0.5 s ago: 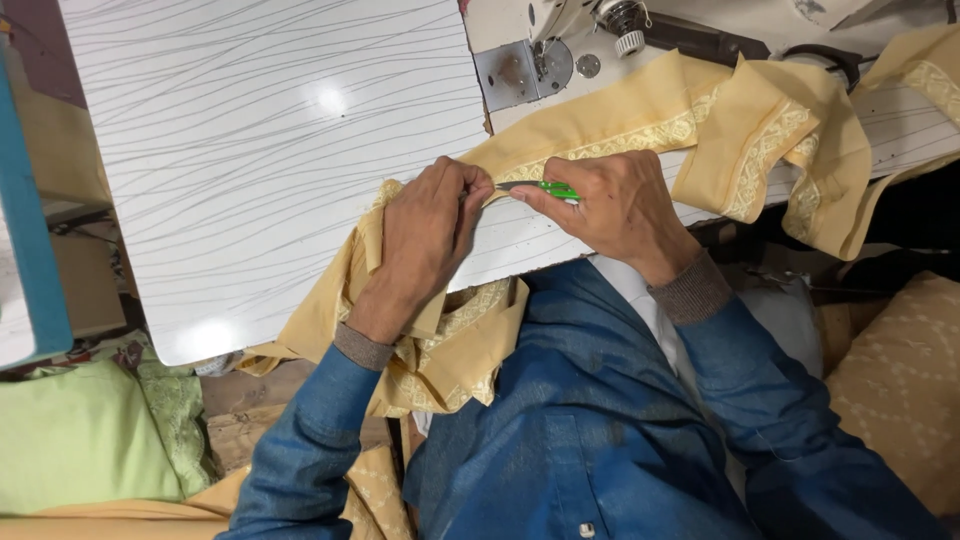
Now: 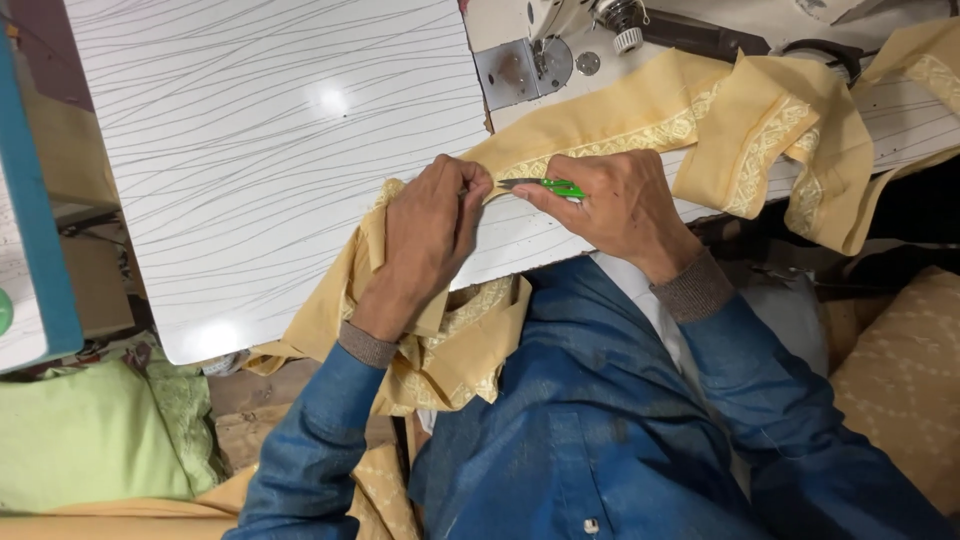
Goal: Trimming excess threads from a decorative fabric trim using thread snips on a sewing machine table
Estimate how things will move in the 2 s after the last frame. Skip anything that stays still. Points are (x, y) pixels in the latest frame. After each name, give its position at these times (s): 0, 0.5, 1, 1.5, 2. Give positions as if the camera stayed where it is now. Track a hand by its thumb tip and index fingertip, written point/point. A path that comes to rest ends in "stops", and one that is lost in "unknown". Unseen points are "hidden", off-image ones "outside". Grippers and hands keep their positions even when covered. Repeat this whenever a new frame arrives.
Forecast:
left hand: (488, 187)/(481, 188) (491, 186)/(483, 187) (486, 188)/(476, 186) (471, 178)/(472, 179) (467, 177)/(473, 181)
right hand: (522, 184)/(571, 199) (520, 181)/(572, 196) (518, 179)/(571, 191) (516, 184)/(569, 194) (502, 180)/(557, 191)

